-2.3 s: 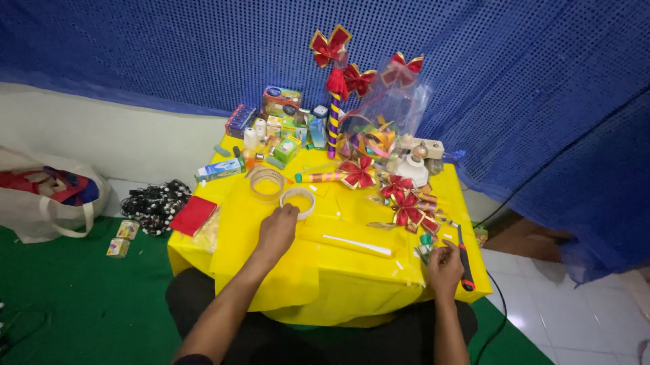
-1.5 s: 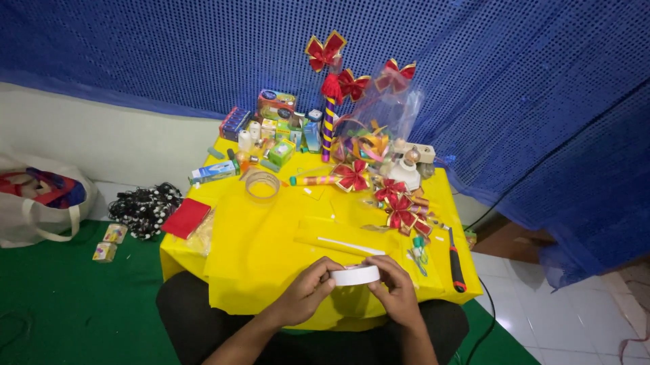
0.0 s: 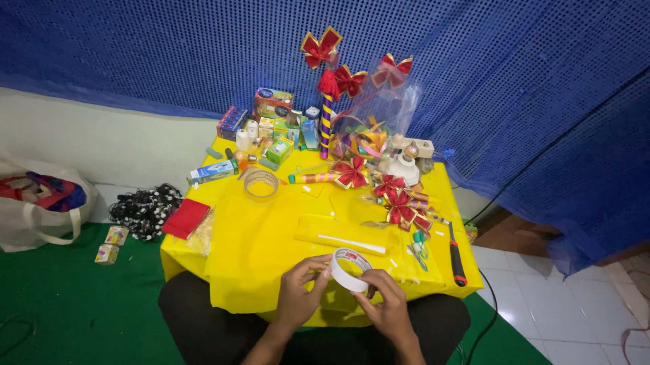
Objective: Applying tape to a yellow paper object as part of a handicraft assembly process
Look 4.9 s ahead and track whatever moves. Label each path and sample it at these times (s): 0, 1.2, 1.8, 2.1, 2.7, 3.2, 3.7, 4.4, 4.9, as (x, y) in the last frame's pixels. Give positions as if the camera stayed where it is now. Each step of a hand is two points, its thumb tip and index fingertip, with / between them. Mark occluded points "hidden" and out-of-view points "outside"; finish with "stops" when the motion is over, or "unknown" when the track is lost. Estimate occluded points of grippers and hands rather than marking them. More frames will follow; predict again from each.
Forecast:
white tape roll: (351, 270) (355, 283) (356, 286) (357, 286) (334, 257) (336, 256) (335, 252) (330, 241) (327, 242)
knife with black and red handle: (455, 258) (455, 258) (455, 258) (455, 258) (457, 255) (469, 247) (397, 278) (370, 289) (363, 287)
left hand: (328, 277)/(328, 273) (336, 290)/(342, 283) (339, 295)/(344, 291) (342, 292)/(351, 291) (324, 270)/(333, 262) (326, 269)/(334, 261) (326, 266)/(333, 259) (323, 265)/(329, 252) (321, 266)/(326, 250)
right hand: (354, 293)/(360, 280) (366, 297)/(365, 278) (370, 297)/(365, 278) (372, 294)/(366, 276) (445, 259)/(463, 254) (462, 256)/(473, 250) (397, 291)/(396, 275) (378, 306)/(377, 286) (370, 304)/(368, 284)

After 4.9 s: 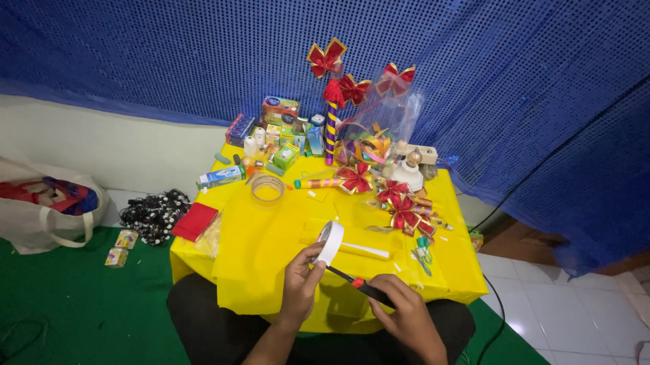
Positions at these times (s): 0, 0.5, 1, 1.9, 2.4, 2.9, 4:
white tape roll: (329, 243) (328, 242) (325, 241) (321, 240) (277, 239) (272, 237) (281, 244)
knife with black and red handle: (365, 287) (358, 284) (356, 281) (357, 280) (453, 253) (459, 251) (457, 259)
left hand: (324, 266)/(328, 251) (323, 267)/(326, 250) (324, 267)/(324, 253) (320, 265)/(319, 250) (273, 254)/(278, 243) (281, 257)/(283, 248) (333, 283)/(333, 269)
right hand: (372, 304)/(370, 285) (364, 300)/(363, 281) (361, 297)/(361, 279) (359, 294)/(360, 278) (447, 264)/(457, 254) (454, 258)/(462, 253) (345, 285)/(339, 279)

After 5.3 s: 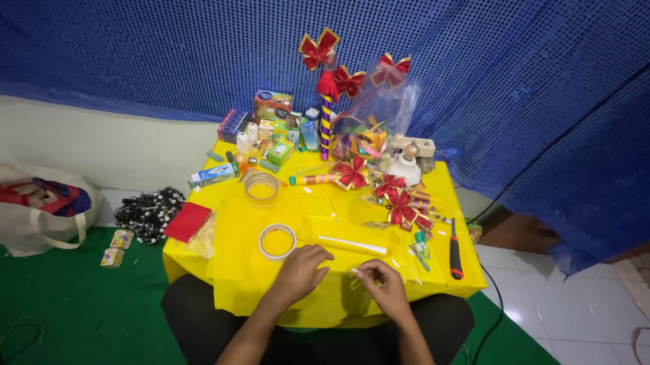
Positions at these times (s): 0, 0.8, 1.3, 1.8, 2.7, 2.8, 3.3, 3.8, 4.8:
rolled yellow paper: (344, 237) (350, 239) (343, 252) (341, 253) (345, 253) stops
small white piece of tape: (355, 272) (393, 254) (360, 242) (364, 239) (353, 240) (353, 241) (353, 242) (352, 244) hidden
left hand: (325, 272)/(329, 260) (337, 248)/(346, 239) (338, 260)/(349, 251) (353, 272)/(347, 250) stops
right hand: (359, 277)/(359, 273) (390, 257)/(390, 252) (364, 247)/(363, 240) (369, 242)/(367, 231) (358, 246)/(354, 235) (358, 246)/(354, 235) (358, 247)/(354, 237) (358, 248)/(354, 237) (354, 257)/(356, 249)

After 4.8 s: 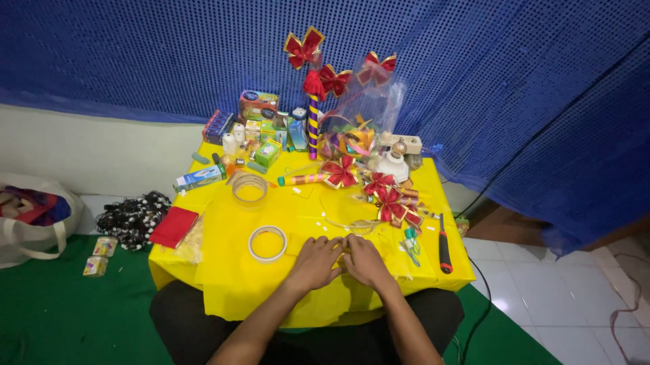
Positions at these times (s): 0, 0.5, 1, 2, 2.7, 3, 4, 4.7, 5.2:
rolled yellow paper: (338, 252) (340, 251) (342, 253) (287, 262) (307, 278) (307, 276) (310, 277) (309, 275) (307, 273)
small white piece of tape: hidden hidden (342, 243) (308, 252) (324, 267) (326, 265) (328, 268) (326, 267) (323, 273)
left hand: (342, 268)/(341, 248) (344, 268)/(339, 249) (341, 257)/(338, 244) (300, 270)/(304, 254) (313, 284)/(320, 267) (313, 282)/(321, 265) (317, 284)/(324, 266) (314, 280)/(321, 270) (315, 276)/(320, 273)
right hand: (346, 255)/(347, 247) (353, 255)/(352, 248) (349, 268)/(350, 252) (311, 294)/(316, 269) (326, 274)/(325, 278) (327, 274)/(324, 275) (328, 275)/(326, 274) (329, 275)/(327, 267) (328, 281)/(328, 277)

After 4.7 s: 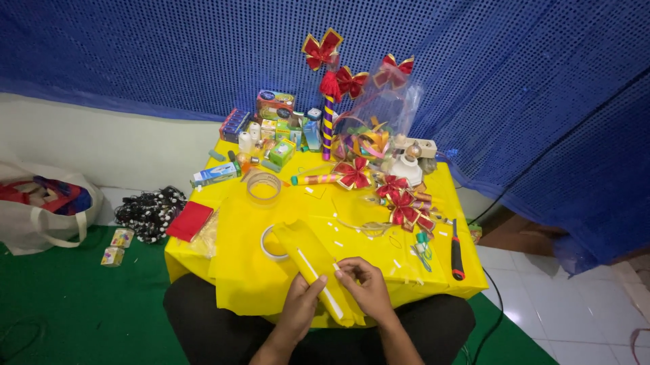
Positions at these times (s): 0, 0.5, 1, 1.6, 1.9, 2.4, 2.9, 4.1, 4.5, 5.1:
right hand: (338, 275)/(337, 268) (337, 281)/(338, 277) stops

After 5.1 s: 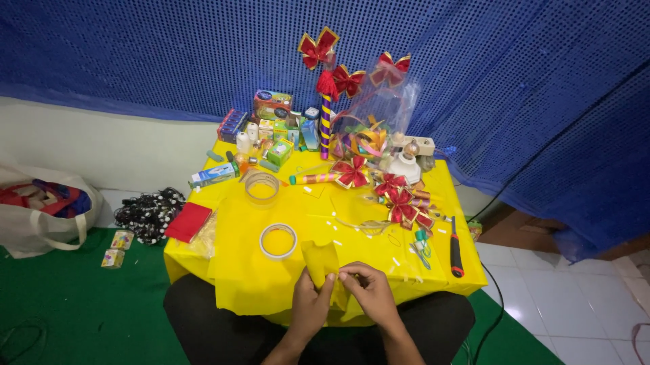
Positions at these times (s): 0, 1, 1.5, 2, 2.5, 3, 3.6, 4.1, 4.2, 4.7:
rolled yellow paper: (324, 269) (327, 276) (316, 268) (301, 262) (307, 260) (318, 253) (350, 244) stops
left hand: (332, 279)/(330, 275) (334, 279)/(332, 272) (325, 273)/(324, 276) (312, 266)/(313, 259) (315, 261)/(316, 246) (322, 251)/(325, 239) (336, 249)/(340, 243) (340, 249)/(343, 243) stops
right hand: (342, 277)/(338, 277) (343, 278)/(340, 277) (347, 268)/(343, 271) (416, 250)/(417, 241) (341, 292)/(338, 274) (341, 280)/(342, 271) (383, 259)/(380, 252) (376, 255)/(374, 248) (373, 253)/(371, 247) (370, 248)/(359, 236)

